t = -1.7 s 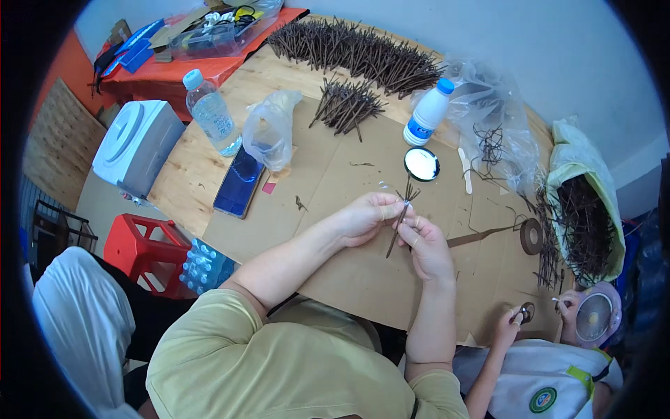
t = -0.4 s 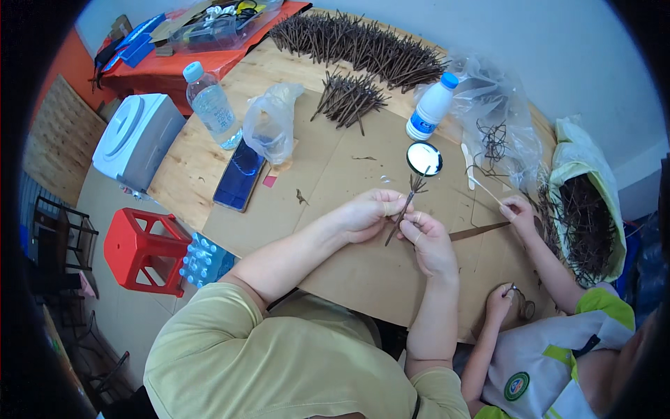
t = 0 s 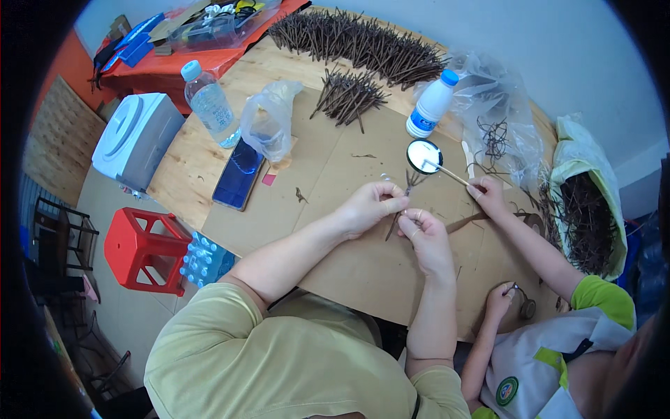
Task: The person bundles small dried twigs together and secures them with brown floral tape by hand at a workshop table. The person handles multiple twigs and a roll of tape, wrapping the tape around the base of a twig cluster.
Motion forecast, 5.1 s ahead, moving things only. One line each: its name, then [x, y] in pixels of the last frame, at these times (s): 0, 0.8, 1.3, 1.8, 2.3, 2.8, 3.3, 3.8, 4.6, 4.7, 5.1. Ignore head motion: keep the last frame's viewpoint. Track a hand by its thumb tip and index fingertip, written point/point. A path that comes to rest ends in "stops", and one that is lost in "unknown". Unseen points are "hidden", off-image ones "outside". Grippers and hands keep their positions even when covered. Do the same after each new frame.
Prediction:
brown twig bundle: [403, 202] [404, 200] [411, 196] [410, 200] [406, 193] [411, 193] stops
left hand: [406, 199]/[404, 207] [406, 201]/[411, 197] [408, 202]/[408, 202] [408, 199]/[414, 204] [406, 199]/[412, 190] [410, 201]/[414, 192] [406, 200]/[416, 189] [408, 203]/[411, 196] stops

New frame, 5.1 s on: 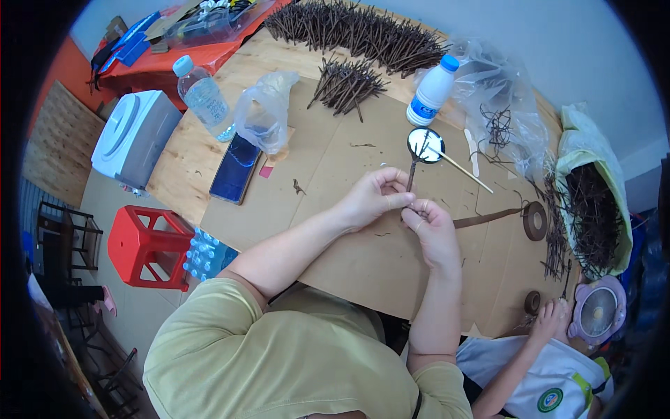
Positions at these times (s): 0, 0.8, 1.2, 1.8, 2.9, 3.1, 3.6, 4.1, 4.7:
brown twig bundle: [410, 179] [405, 177] [408, 175] [392, 197] [379, 211] stops
thin wooden glue stick: [461, 169] [461, 169] [461, 169] [461, 169] [457, 165] [455, 164] [440, 169] [454, 161] [457, 163]
brown floral tape strip: [474, 220] [475, 220] [477, 224] [479, 215] [443, 198] [442, 190] [440, 192] [444, 187] [483, 205]
left hand: [410, 194]/[416, 187] [407, 195]/[412, 186] [410, 197]/[415, 183] [402, 198]/[414, 187] [397, 185]/[405, 182] [394, 180]/[404, 179] [395, 181]/[404, 181] [395, 178]/[404, 180] [399, 189]/[405, 187]
right hand: [407, 211]/[405, 207] [409, 212]/[408, 210] [408, 213]/[408, 210] [418, 216]/[422, 210] [458, 166]/[463, 160] [451, 168]/[454, 164] [447, 171]/[446, 169] [453, 164]/[455, 157] [416, 191]/[413, 186]

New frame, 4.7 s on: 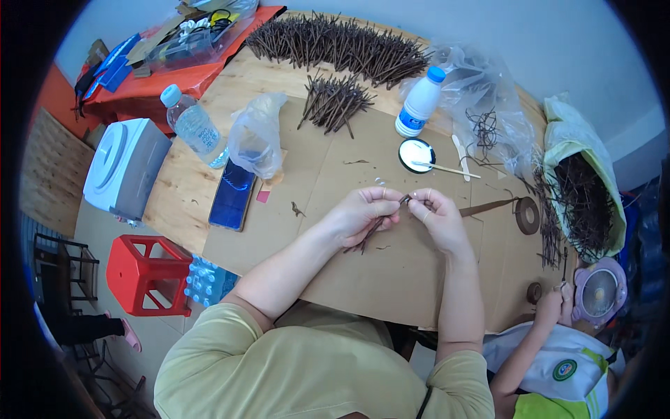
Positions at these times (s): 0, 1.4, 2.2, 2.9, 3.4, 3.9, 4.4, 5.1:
brown twig bundle: [377, 224] [376, 212] [402, 223] [399, 221] [400, 227] [401, 236] hidden hidden
brown floral tape strip: [476, 209] [472, 200] [466, 214] [460, 214] [458, 210] [461, 200] [464, 220] [464, 228]
left hand: [396, 203]/[401, 200] [403, 185]/[407, 176] [413, 199]/[411, 186] [407, 198]/[401, 189] [410, 203]/[409, 195] [382, 228]/[403, 218] [365, 109]/[361, 97] [412, 222]/[420, 232]
right hand: [412, 203]/[408, 198] [410, 219]/[410, 211] [399, 237]/[407, 216] [400, 237]/[407, 216] [402, 238]/[401, 213] [409, 237]/[407, 213] [385, 252]/[391, 238] [548, 231]/[559, 237]

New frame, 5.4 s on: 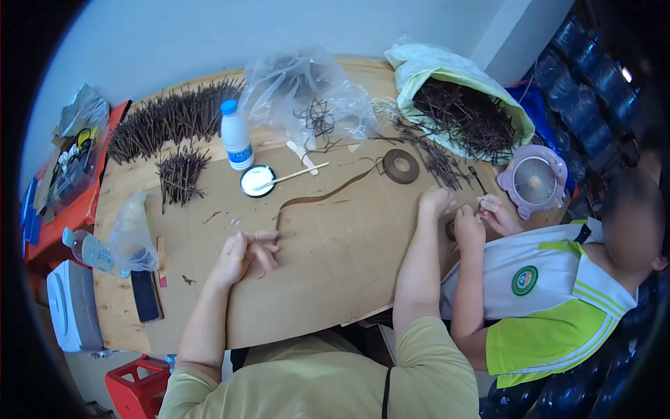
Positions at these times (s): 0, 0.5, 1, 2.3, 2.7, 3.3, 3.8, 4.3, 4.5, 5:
brown twig bundle: hidden [300, 225] [230, 207] [233, 208] [232, 207] [216, 205] [202, 208] [242, 209] [252, 214] [260, 217]
thin wooden glue stick: [292, 176] [292, 176] [294, 177] [278, 192] [275, 199] [296, 162] [287, 163] stops
brown floral tape strip: [314, 199] [296, 192] [304, 179] [304, 179] [304, 179] [304, 179] [289, 184] [314, 198] [317, 197] [320, 196]
left hand: [240, 231]/[275, 240] [279, 244]/[290, 242] [232, 218]/[237, 206] [236, 217]/[238, 213] [235, 217]/[236, 212] [222, 212]/[222, 208] [207, 210]/[204, 207] [242, 223]/[242, 211] [251, 227]/[246, 215] [254, 232]/[254, 211]
right hand: [437, 188]/[443, 192] [318, 244]/[319, 233] [299, 175]/[299, 170] [280, 194]/[278, 190] [279, 198]/[277, 195] [296, 160]/[298, 158] [253, 202]/[242, 191] [266, 219]/[266, 215] [271, 216]/[272, 211] [271, 213]/[273, 206]

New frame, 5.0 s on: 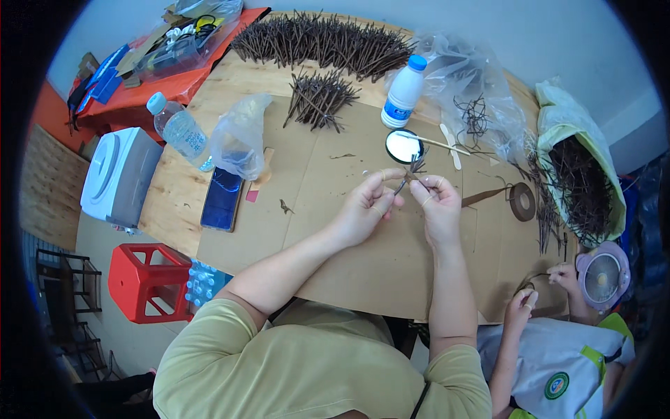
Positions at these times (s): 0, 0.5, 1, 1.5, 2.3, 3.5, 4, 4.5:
brown twig bundle: [403, 184] [405, 185] [408, 188] [404, 187] [406, 189] [408, 183] [404, 199] [394, 207]
right hand: [415, 185]/[420, 180] [415, 183]/[418, 179] [419, 187]/[421, 182] [419, 188]/[419, 182] [419, 188]/[416, 183] [417, 188]/[416, 180] [412, 191]/[412, 185] [400, 206]/[398, 201]

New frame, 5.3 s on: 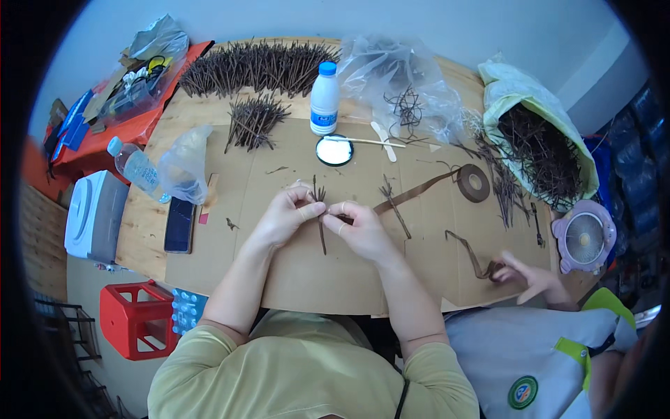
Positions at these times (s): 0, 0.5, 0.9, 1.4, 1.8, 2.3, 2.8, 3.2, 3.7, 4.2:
brown twig bundle: [320, 217] [322, 223] [320, 213] [320, 221] [323, 225] [335, 219] [343, 207] [354, 198] [346, 199] [344, 197]
brown floral tape strip: [408, 195] [405, 200] [402, 211] [404, 211] [408, 202] [412, 196] [410, 197] [408, 189] stops
left hand: [321, 207]/[319, 204] [318, 210]/[322, 204] [320, 209]/[318, 205] [318, 212]/[315, 199] [321, 214]/[326, 195] [326, 206]/[336, 181] [334, 191]/[353, 166] [352, 184]/[355, 170] [348, 186]/[349, 169] [344, 191]/[346, 180]
right hand: [327, 218]/[328, 216] [325, 217]/[321, 219] [320, 217]/[326, 217] [326, 221]/[325, 223] [340, 221]/[339, 220] [343, 218]/[334, 219] [358, 205]/[349, 211] [356, 200]/[352, 201] stops

